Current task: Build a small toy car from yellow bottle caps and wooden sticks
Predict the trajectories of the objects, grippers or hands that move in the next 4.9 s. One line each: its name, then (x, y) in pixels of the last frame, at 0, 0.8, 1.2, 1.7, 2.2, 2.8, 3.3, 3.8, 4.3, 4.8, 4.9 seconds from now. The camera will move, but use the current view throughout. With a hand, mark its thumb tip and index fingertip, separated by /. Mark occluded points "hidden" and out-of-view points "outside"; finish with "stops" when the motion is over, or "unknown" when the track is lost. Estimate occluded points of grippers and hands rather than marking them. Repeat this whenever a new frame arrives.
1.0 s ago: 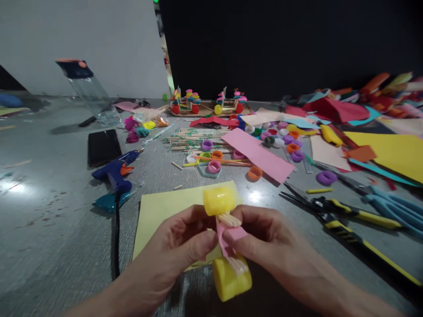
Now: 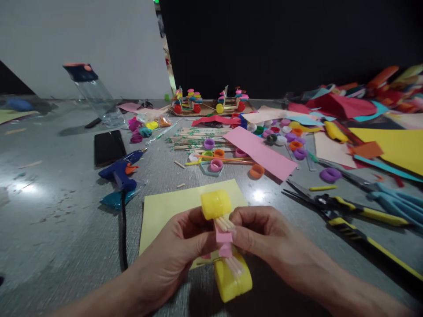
toy car frame of yellow caps, sticks and pink paper: (225, 244) (225, 246) (224, 249) (226, 250) (225, 255) (217, 263) (213, 258) (211, 258) (218, 252) (216, 255) (215, 255)
left hand: (233, 235)/(234, 210) (239, 251)/(239, 218) (240, 244)/(241, 219) (239, 251)/(235, 240) (237, 251)/(235, 250) (233, 234)/(221, 254) (234, 239)/(217, 263) (230, 236)/(215, 264) (232, 243)/(224, 255) (232, 253)/(225, 272) (229, 254)/(224, 272)
right hand: (215, 233)/(227, 250) (217, 237)/(229, 252) (230, 229)/(238, 226) (237, 237)/(235, 240) (234, 234)/(232, 216) (234, 223)/(219, 208) (226, 227)/(220, 209) (230, 228)/(225, 214) (225, 234)/(219, 205) (224, 236)/(221, 212) (223, 236)/(221, 211)

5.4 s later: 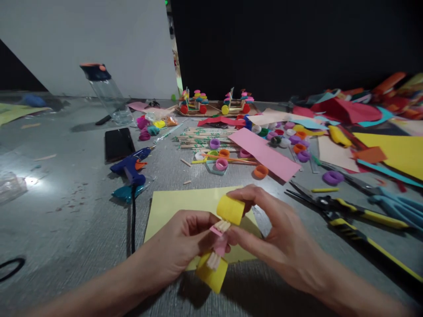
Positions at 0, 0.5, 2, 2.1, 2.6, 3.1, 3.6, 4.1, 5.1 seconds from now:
toy car frame of yellow caps, sticks and pink paper: (220, 242) (219, 246) (216, 241) (217, 241) (218, 242) (218, 240) (217, 235) stops
left hand: (236, 231)/(226, 256) (233, 225)/(230, 255) (232, 228)/(232, 244) (233, 228)/(233, 245) (237, 230)/(226, 249) (234, 228)/(224, 250) (235, 228)/(225, 238) (233, 222)/(229, 237) (234, 223)/(229, 234)
right hand: (228, 226)/(228, 203) (231, 231)/(224, 200) (227, 239)/(227, 228) (230, 239)/(227, 237) (229, 236)/(230, 244) (232, 237)/(227, 243) (242, 241)/(228, 248) (238, 240)/(226, 244) (238, 240)/(230, 249)

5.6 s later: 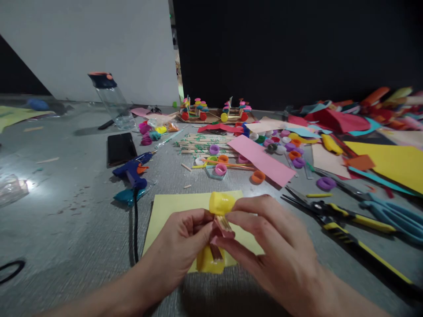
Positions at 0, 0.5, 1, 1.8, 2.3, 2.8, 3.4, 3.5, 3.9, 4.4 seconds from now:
toy car frame of yellow caps, sticks and pink paper: (217, 235) (219, 235) (218, 236) (203, 230) (168, 197) outside (171, 181) (180, 188) (194, 203) (188, 222)
blue-handled scissors: (368, 203) (368, 203) (368, 203) (368, 203) (368, 203) (368, 203) (368, 203) (368, 203) (376, 205) (353, 208)
left hand: (231, 223)/(227, 239) (231, 226)/(226, 239) (228, 227)/(220, 244) (217, 212)/(212, 232) (177, 175)/(175, 198) outside (179, 167)/(183, 170) (192, 174)/(192, 178) (204, 187)/(209, 193) (194, 207)/(206, 205)
right hand: (229, 231)/(228, 228) (232, 228)/(228, 236) (229, 233)/(226, 237) (235, 219)/(229, 204) (213, 165)/(218, 176) (120, 180)/(128, 172) (284, 175)/(285, 168) (339, 182)/(341, 175) (381, 205)/(397, 214) unknown

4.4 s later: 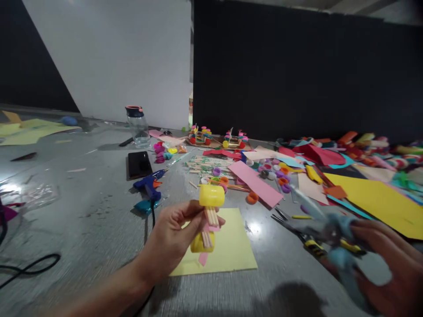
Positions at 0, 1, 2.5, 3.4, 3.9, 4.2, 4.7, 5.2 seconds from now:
toy car frame of yellow caps, sticks and pink paper: (208, 222) (209, 231) (211, 230) (224, 246) (221, 245) (221, 246) (239, 224) (241, 226)
blue-handled scissors: (330, 229) (271, 228) (309, 202) (333, 215) stops
pale yellow paper sheet: (208, 241) (208, 241) (208, 241) (208, 241) (208, 241) (202, 232) (171, 240) (170, 236)
left hand: (213, 211)/(219, 212) (221, 213)/(224, 214) (221, 216)/(225, 224) (234, 243)/(234, 250) (234, 242)/(232, 254) (233, 237)/(229, 251) (219, 224)/(223, 222) (215, 216)/(219, 213)

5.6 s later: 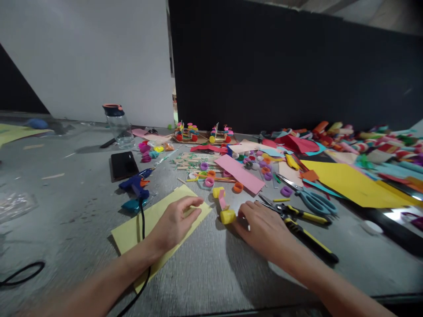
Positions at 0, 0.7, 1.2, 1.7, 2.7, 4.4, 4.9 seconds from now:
left hand: (201, 209)/(204, 204) (204, 212)/(207, 200) (211, 216)/(215, 203) (211, 215)/(215, 206) (206, 205)/(208, 198) unknown
right hand: (234, 221)/(241, 221) (244, 218)/(239, 209) (224, 212)/(226, 211) (228, 212)/(226, 208) (247, 203)/(243, 200) unknown

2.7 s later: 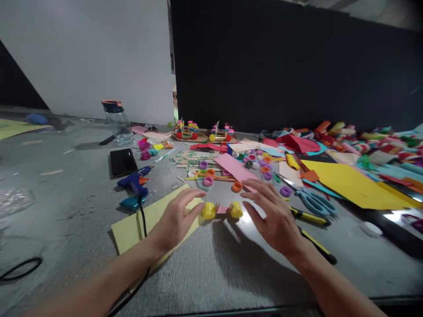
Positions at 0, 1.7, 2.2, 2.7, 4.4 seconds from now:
toy car frame of yellow caps, sticks and pink paper: (222, 210) (222, 210) (222, 210) (221, 209) (165, 209)

